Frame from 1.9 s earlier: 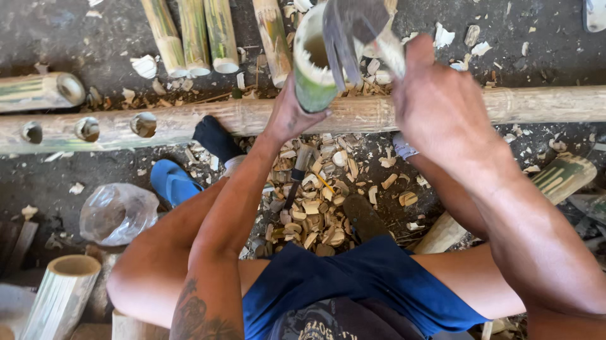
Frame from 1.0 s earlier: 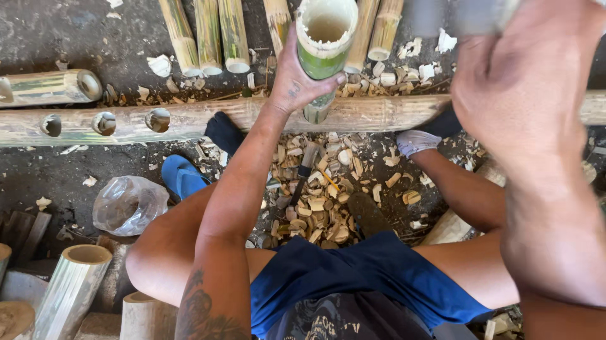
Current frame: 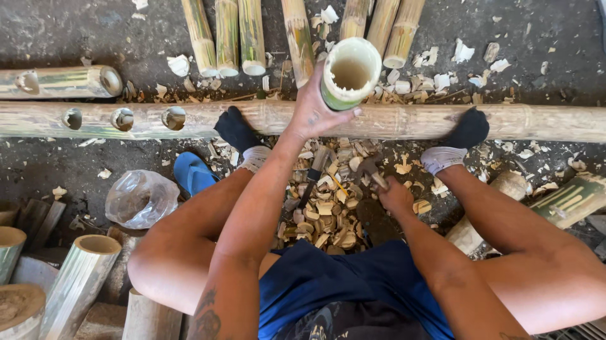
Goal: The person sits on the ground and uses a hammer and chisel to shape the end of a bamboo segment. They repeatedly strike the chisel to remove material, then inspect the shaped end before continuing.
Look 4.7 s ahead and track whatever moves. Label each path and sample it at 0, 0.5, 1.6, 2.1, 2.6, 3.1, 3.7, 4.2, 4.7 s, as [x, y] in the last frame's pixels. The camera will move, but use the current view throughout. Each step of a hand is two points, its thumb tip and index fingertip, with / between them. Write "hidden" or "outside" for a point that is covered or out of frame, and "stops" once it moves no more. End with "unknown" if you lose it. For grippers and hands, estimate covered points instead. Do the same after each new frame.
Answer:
claw hammer: [379, 179] [380, 163] stops
green-tipped bamboo segment: [347, 83] [358, 89] [338, 94] [334, 66] [269, 30] [288, 34] stops
long bamboo pole with holes: [303, 120] [303, 120] [303, 120] [303, 120] [303, 120] [295, 46] [365, 82] [340, 89] [309, 86]
left hand: [361, 113]/[338, 57] [388, 123]/[369, 55] [385, 126]/[369, 58] [361, 110]/[365, 82] [270, 95]/[268, 88] [340, 113]/[342, 102] [394, 139]/[410, 106] [384, 149]/[397, 107] [300, 151]/[312, 113]
right hand: [377, 181]/[385, 177] [411, 81]/[369, 72] [402, 67]/[369, 72] [361, 75]/[342, 76] [274, 71]/[294, 54] [360, 117]/[366, 103] [416, 134]/[418, 109] [403, 149]/[406, 111] [324, 150]/[326, 113]

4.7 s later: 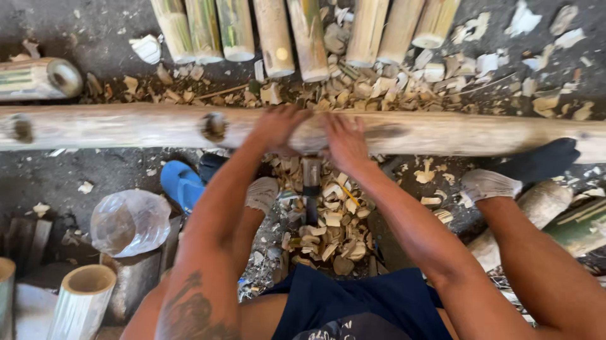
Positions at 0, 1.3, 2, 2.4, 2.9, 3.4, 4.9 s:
green-streaked bamboo segment: [308, 40] [308, 40] [308, 40] [308, 40] [308, 40] [308, 40] [342, 86]
yellow pencil: [348, 195] hidden [395, 165] [383, 146] [382, 149] [394, 133] [406, 193]
left hand: [299, 160]/[311, 110] [342, 156]/[349, 105] [343, 156]/[349, 105] [342, 156]/[348, 105] [340, 155]/[346, 105] [353, 130]/[342, 99] [342, 52]/[295, 44]
right hand: [328, 155]/[329, 111] [343, 198]/[356, 197] [374, 164]/[375, 161] [367, 140]/[369, 134] [365, 140]/[367, 137] [371, 124]/[368, 122] [364, 193]/[381, 157]

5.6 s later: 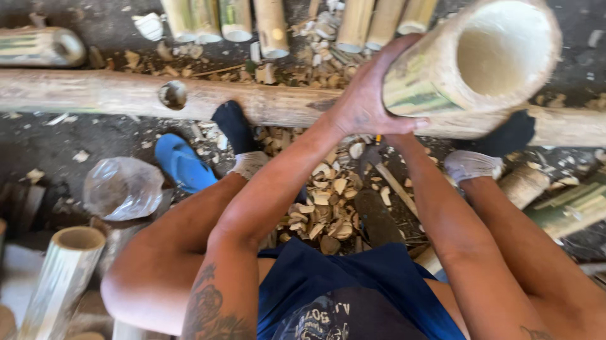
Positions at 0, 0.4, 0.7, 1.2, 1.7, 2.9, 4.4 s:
green-streaked bamboo segment: [459, 71] [471, 54] [460, 55] [453, 59] [435, 60] [459, 51] [462, 62]
yellow pencil: [379, 138] [377, 137] [371, 138] [368, 136] [366, 136] [372, 136] [349, 147]
left hand: [427, 128]/[418, 38] [433, 117]/[434, 25] [431, 117]/[430, 25] [429, 123]/[416, 29] [424, 120]/[412, 29] [429, 116]/[419, 26] [426, 121]/[422, 32]
right hand: [370, 123]/[375, 108] [371, 115]/[376, 102] [366, 113]/[370, 102] [362, 117]/[365, 104] [365, 115]/[368, 102] [370, 115]/[372, 105] [345, 142]/[351, 134]

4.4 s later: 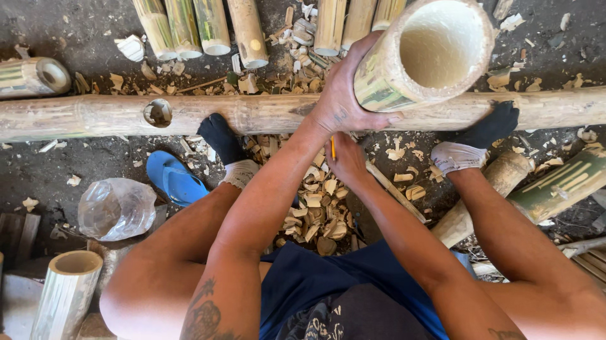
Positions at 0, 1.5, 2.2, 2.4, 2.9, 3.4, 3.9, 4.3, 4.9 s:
claw hammer: [388, 187] [388, 187] [388, 187] [388, 187] [388, 187] [388, 187] [388, 187] [359, 164] [368, 175]
green-streaked bamboo segment: [417, 61] [428, 68] [429, 34] [422, 30] [360, 35] [342, 42] [303, 34] [281, 31] [280, 38]
yellow pencil: [333, 148] hidden hidden [331, 62] [350, 87] [368, 111] [331, 175] stops
wooden-handled chisel: hidden hidden hidden hidden [287, 170] [287, 170] [287, 170] [287, 170] [290, 194]
left hand: [396, 120]/[383, 32] [397, 123]/[384, 33] [399, 97]/[374, 1] [400, 91]/outside [378, 57]/outside [354, 64]/[325, 5] [322, 63]/[301, 57] [294, 50]/[264, 34] [307, 161]/[288, 151]
right hand: [328, 143]/[334, 135] [368, 110]/[368, 103] [362, 65]/[363, 54] [349, 60]/[349, 49] [344, 79]/[340, 65] [365, 103]/[365, 115] [332, 152]/[335, 149] [353, 155]/[359, 154] [355, 169]/[362, 152]

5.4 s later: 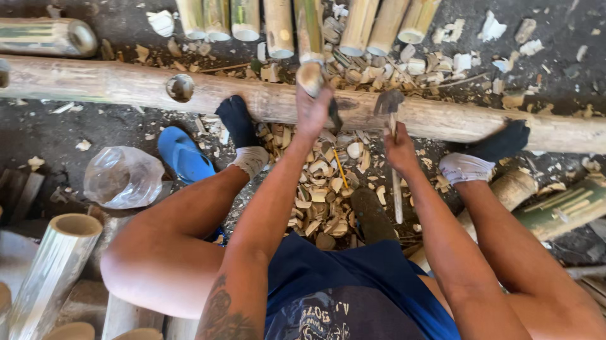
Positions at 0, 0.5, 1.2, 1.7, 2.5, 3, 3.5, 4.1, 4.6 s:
claw hammer: [393, 142] [404, 141] [357, 21] [118, 17] [248, 88] [249, 100] [267, 87] [418, 137] [430, 135]
wooden-handled chisel: [320, 94] [323, 77] [313, 85] [283, 88] [298, 100] [297, 105] [294, 94] [315, 82] [409, 47]
left hand: [330, 90]/[320, 67] [324, 65]/[319, 60] [339, 77]/[335, 69] [323, 77]/[312, 63] [319, 83]/[315, 75] [320, 83]/[315, 78] [319, 84]/[312, 82] [302, 57]/[304, 61] [423, 48]/[413, 20]
right hand: [387, 133]/[389, 123] [401, 126]/[391, 131] [379, 70]/[390, 49] [245, 57]/[257, 29] [303, 93]/[301, 73] [305, 96]/[301, 78] [312, 98]/[311, 78] [406, 137]/[414, 143] [413, 142]/[412, 144]

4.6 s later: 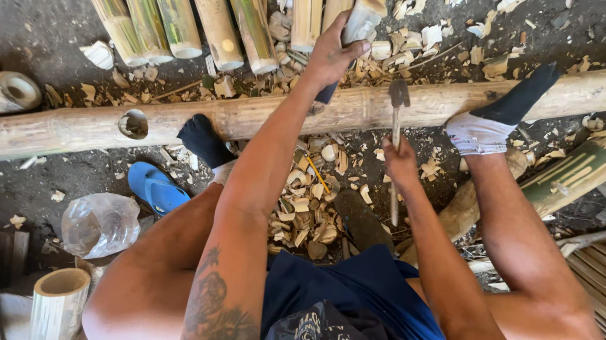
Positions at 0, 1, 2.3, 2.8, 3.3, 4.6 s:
claw hammer: [397, 132] [588, 111] [414, 132] [405, 130] [412, 127] [407, 130]
wooden-handled chisel: [345, 55] [384, 86] [378, 88] [378, 88] [380, 84] [281, 84]
left hand: [370, 45]/[356, 15] [387, 107]/[393, 74] [378, 111]/[384, 82] [376, 109]/[383, 79] [390, 105]/[393, 69] [280, 62]/[272, 56]
right hand: [384, 140]/[384, 142] [575, 126]/[555, 117] [410, 134]/[414, 128] [393, 139]/[394, 135] [394, 137]/[400, 133] [391, 139]/[396, 137]

